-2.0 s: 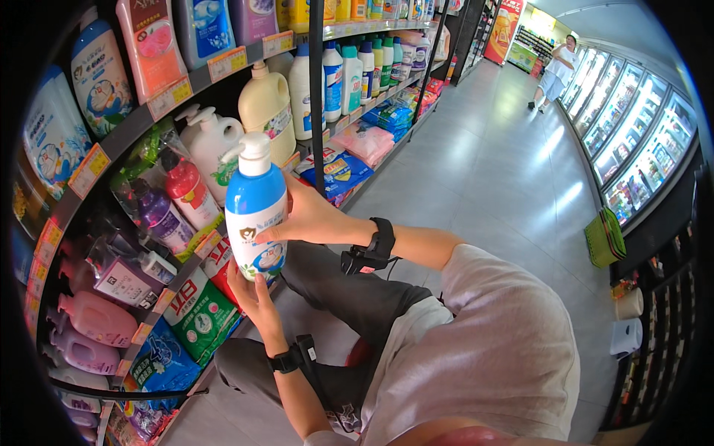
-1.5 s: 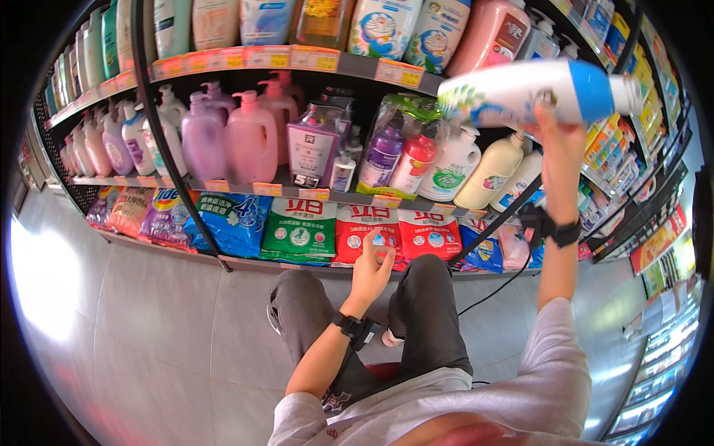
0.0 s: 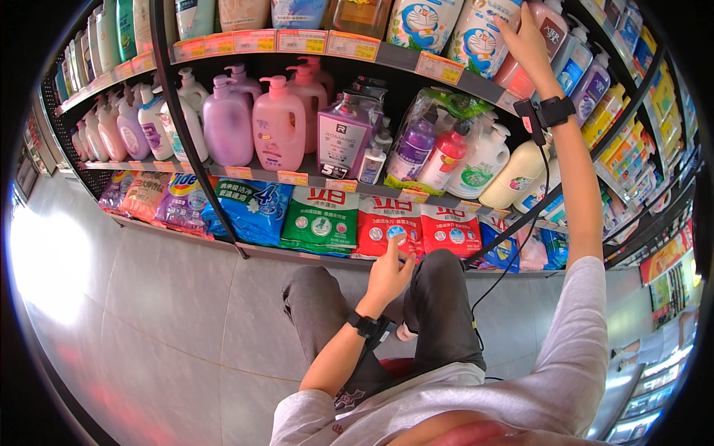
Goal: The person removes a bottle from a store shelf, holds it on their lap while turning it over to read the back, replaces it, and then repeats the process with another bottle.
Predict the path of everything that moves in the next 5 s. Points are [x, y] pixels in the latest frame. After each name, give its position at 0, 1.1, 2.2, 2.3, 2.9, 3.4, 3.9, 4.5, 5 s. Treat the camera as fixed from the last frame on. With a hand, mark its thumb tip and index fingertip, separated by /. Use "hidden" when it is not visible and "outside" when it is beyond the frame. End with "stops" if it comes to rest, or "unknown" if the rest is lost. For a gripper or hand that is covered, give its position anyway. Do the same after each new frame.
white and blue cartoon pump bottle: [489, 27] [490, 41] hidden hidden hidden hidden hidden hidden hidden
pink rose body wash pump bottle: [535, 42] [539, 52] [408, 254] [408, 254] [403, 276] stops
left hand: [412, 258]/[402, 238] [412, 256]/[407, 245] [416, 244]/[404, 236] [415, 242]/[403, 235] [395, 253]/[406, 259] [395, 255]/[406, 262] unknown
right hand: [502, 21]/[526, 2] [532, 41]/[554, 46] [425, 246]/[425, 234] [424, 244]/[424, 234] [414, 254]/[398, 261] [410, 257]/[393, 267] [414, 255]/[397, 266] [411, 257]/[395, 268] [414, 255]/[397, 263]

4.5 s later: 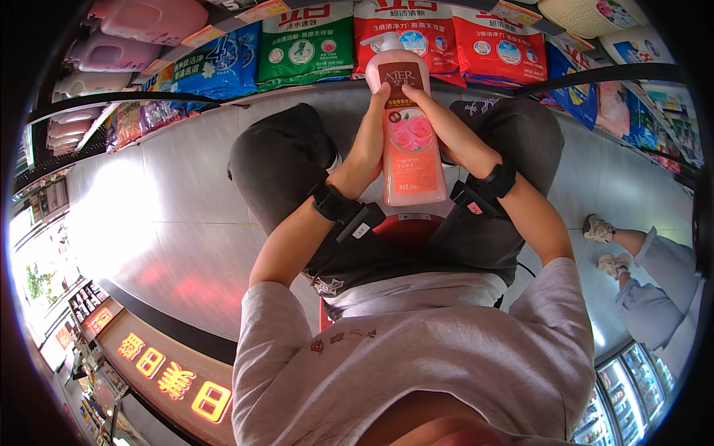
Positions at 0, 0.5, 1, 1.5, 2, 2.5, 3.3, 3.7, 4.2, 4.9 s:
left hand: [384, 86]/[412, 95] [379, 86]/[407, 92] [379, 89]/[404, 90] [382, 88]/[407, 93] [383, 90]/[398, 90] [399, 100]/[392, 80] [396, 96]/[395, 82] [388, 90]/[398, 91] unknown
right hand: [409, 89]/[391, 102] [410, 88]/[392, 95] [409, 91]/[394, 92] [409, 89]/[393, 96] [407, 93]/[394, 90] [406, 105]/[400, 82] [406, 100]/[397, 85] [409, 92]/[393, 96] [408, 93]/[391, 106] [409, 93]/[391, 108]

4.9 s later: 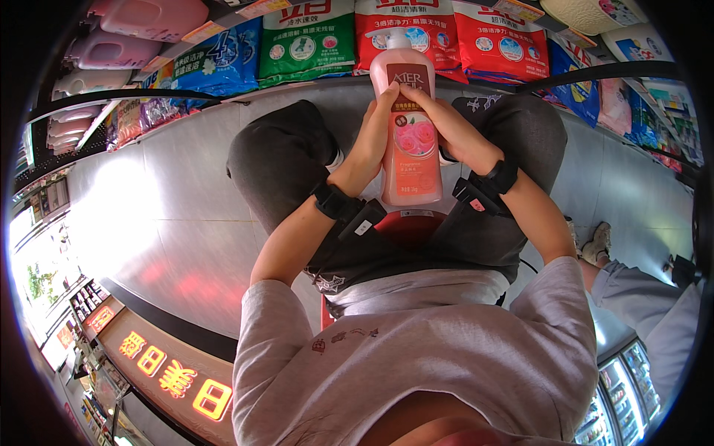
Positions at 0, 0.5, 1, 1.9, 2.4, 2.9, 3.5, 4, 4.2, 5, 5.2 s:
right hand: [411, 89]/[393, 103] [411, 88]/[394, 103] [411, 88]/[393, 103] [410, 89]/[393, 103] [410, 89]/[394, 102] [412, 84]/[394, 90] [419, 78]/[396, 87] [428, 72]/[400, 82] [431, 71]/[402, 82] [437, 67]/[400, 81] [438, 67]/[399, 82]

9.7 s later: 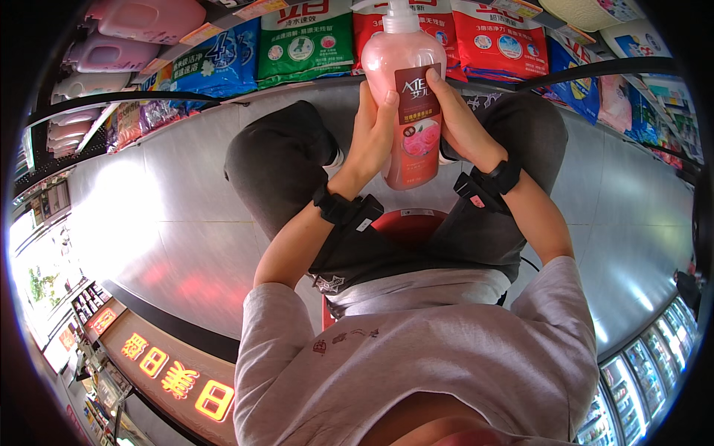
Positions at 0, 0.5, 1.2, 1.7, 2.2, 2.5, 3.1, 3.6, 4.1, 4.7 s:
left hand: [389, 88]/[392, 81] [389, 88]/[393, 83] [385, 86]/[395, 85] [380, 83]/[399, 86] [380, 81]/[400, 86] [381, 79]/[401, 87] [375, 80]/[396, 86] stops
right hand: [431, 70]/[402, 78] [430, 70]/[402, 78] [428, 68]/[400, 80] [423, 70]/[397, 83] [422, 73]/[396, 83] [421, 74]/[396, 84] [417, 80]/[395, 88] [413, 84]/[391, 91] [404, 90]/[390, 91] [404, 92]/[405, 88]

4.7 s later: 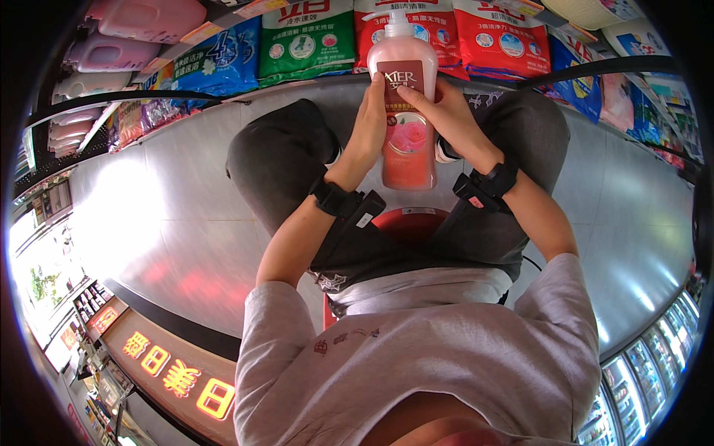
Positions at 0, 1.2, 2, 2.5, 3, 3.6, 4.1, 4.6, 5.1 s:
left hand: [375, 76]/[405, 82] [411, 102]/[383, 93] [384, 83]/[413, 86] [399, 81]/[415, 77] [373, 79]/[394, 87] [361, 88]/[395, 86] [367, 85]/[403, 78] [375, 85]/[409, 82] [365, 82]/[404, 75]
right hand: [405, 91]/[407, 86] [420, 76]/[414, 83] [427, 65]/[401, 72] [440, 63]/[407, 70] [432, 68]/[401, 74] [392, 94]/[391, 89] [394, 90]/[394, 85] [402, 84]/[392, 86] [399, 84]/[390, 83]

